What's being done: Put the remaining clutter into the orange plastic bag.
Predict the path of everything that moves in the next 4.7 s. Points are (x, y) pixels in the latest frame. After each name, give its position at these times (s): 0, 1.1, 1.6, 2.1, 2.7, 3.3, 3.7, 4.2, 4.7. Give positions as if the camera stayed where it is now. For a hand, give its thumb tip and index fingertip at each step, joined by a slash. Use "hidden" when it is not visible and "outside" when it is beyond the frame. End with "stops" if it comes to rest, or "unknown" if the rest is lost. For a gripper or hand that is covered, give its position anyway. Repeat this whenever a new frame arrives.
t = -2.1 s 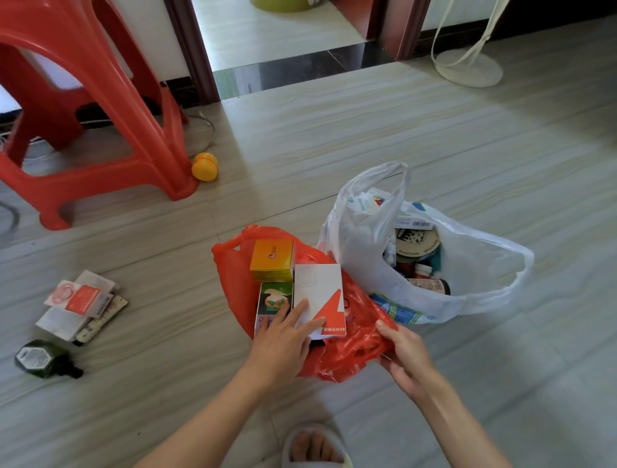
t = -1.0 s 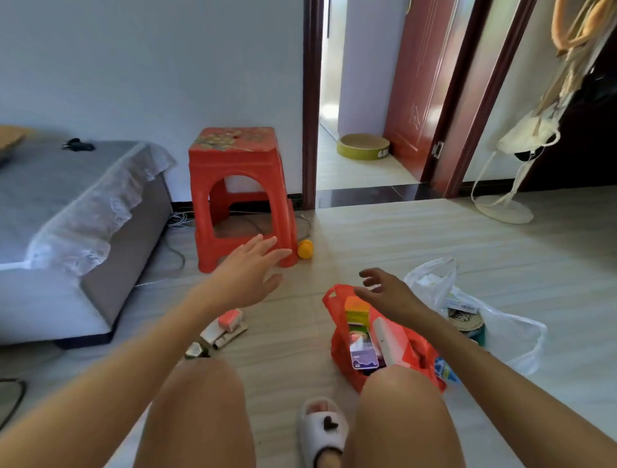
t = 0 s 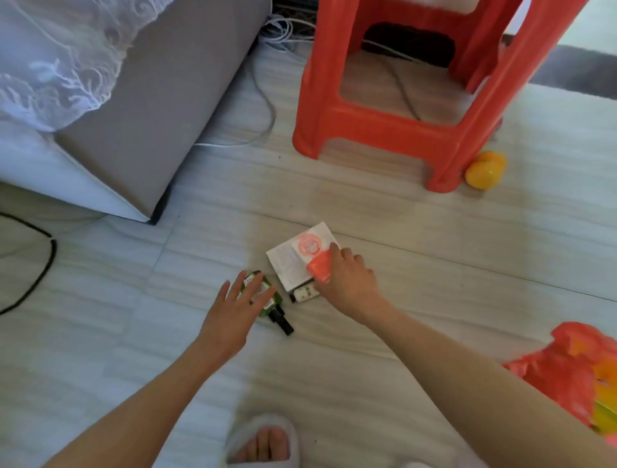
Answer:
green bottle with black cap: (263, 297) outside outside outside stops
small red and white box: (317, 255) outside outside outside stops
flat white box: (294, 261) (294, 261) (294, 261) (294, 261) (294, 261) (385, 229) (383, 231) (392, 235) (373, 292)
cream tube with black cap: (305, 292) (305, 292) (305, 292) (305, 292) (305, 292) (305, 292) (305, 292) (397, 267) (374, 327)
round yellow jar: (485, 171) (485, 171) (485, 171) (485, 171) (485, 171) (485, 171) (480, 171) (461, 237) (477, 317)
left hand: (224, 336)/(263, 291) outside outside (496, 378)/(491, 329) (319, 302)/(325, 251) (394, 266)/(405, 232) (385, 279)/(392, 241) (398, 278)/(407, 237) (377, 340)/(388, 286)
right hand: (317, 278)/(335, 242) outside outside outside (433, 266)/(440, 248) (485, 188)/(502, 172) (479, 176)/(502, 160) (454, 239)/(477, 219) (463, 327)/(497, 286)

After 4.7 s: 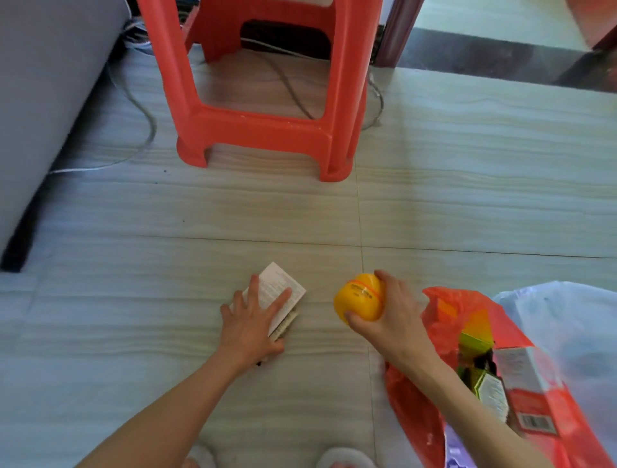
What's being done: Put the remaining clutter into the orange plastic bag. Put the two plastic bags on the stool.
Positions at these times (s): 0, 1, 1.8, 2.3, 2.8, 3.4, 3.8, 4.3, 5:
orange plastic bag: (496, 386) (496, 386) (496, 386) (496, 386) (496, 386) (496, 386) (450, 391) (473, 392) (404, 286)
flat white box: (273, 294) (319, 298) (445, 356) (453, 355) (472, 365) (461, 374) (461, 374) (461, 374) hidden
cream tube with black cap: (281, 328) (338, 362) (528, 432) (546, 438) outside outside hidden hidden hidden
round yellow jar: (360, 299) (420, 357) (489, 396) (494, 402) (508, 381) stops
left hand: (285, 340)/(289, 285) (340, 370)/(348, 288) (545, 456)/(492, 355) (550, 443)/(536, 388) (528, 401)/(521, 378) (489, 318)/(485, 277) (493, 335)/(487, 346) (606, 352)/(613, 377) (454, 154)/(491, 186)
right hand: (344, 313)/(371, 266) (420, 397)/(467, 335) (543, 459)/(595, 416) outside/(588, 452) outside/(544, 428) outside/(576, 443) outside outside outside

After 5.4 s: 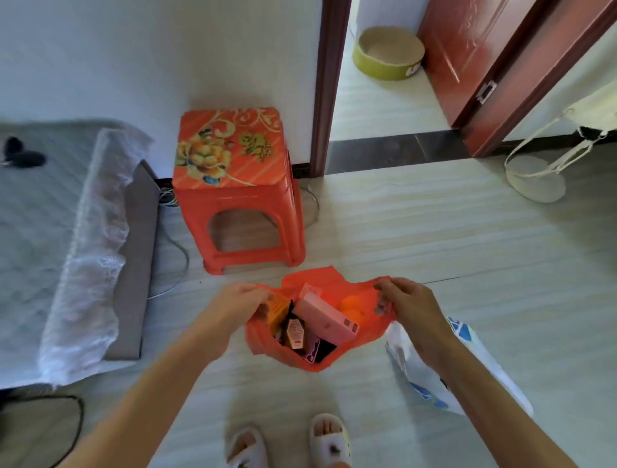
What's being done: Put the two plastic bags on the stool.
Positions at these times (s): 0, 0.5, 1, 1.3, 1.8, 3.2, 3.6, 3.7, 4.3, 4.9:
orange plastic bag: (318, 320) (276, 259) (229, 116) (218, 65) (229, 89) (240, 130) (250, 129) stops
left hand: (267, 298)/(276, 304) (34, 35)/(22, 37) outside outside outside outside outside outside outside (528, 189)/(522, 171)
right hand: (378, 284)/(372, 298) outside outside outside outside outside outside outside outside (600, 282)/outside

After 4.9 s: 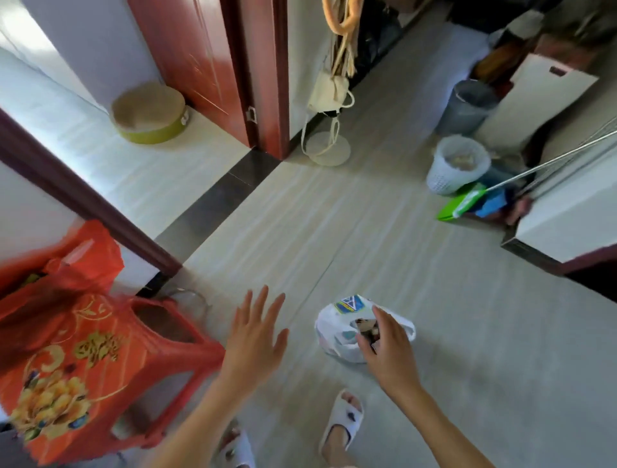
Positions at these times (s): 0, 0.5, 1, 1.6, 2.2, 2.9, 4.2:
orange plastic bag: (53, 280) (53, 280) (53, 280) (53, 280) (53, 280) (53, 280) (108, 316)
white plastic bag: (355, 330) (355, 330) (353, 338) (329, 321) (144, 298) (40, 375) (83, 384)
left hand: (287, 330)/(283, 299) (364, 336)/(354, 323) (358, 334)/(359, 339) (284, 293)/(295, 299) outside outside outside
right hand: (354, 336)/(372, 312) (410, 337)/(424, 327) (390, 327)/(395, 337) (348, 271)/(354, 287) (65, 220)/(77, 243) outside (61, 266)/(56, 272)

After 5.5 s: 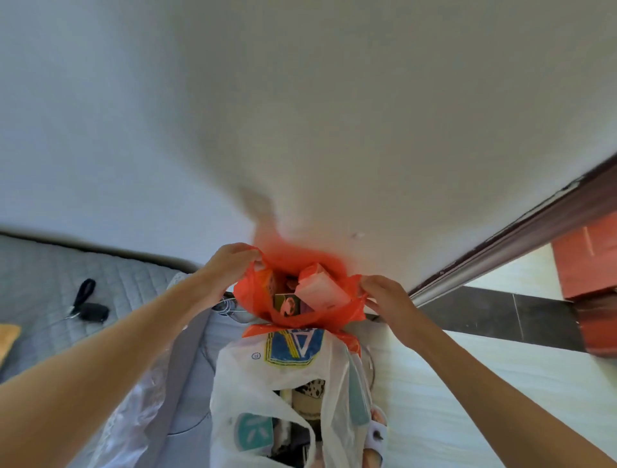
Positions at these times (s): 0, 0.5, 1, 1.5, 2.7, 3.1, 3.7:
orange plastic bag: (301, 294) (285, 261) (303, 266) (297, 302) (307, 289) (310, 281) (311, 307)
left hand: (258, 256)/(267, 260) (183, 188)/(199, 193) outside (34, 277)/(90, 330) (209, 240)/(236, 275) (108, 149)/(137, 195) (208, 327)/(181, 370)
right hand: (359, 279)/(353, 287) (364, 219)/(353, 230) (604, 112)/(560, 146) (471, 299)/(432, 321) (394, 248)/(370, 264) (406, 138)/(354, 141) (359, 325)/(345, 321)

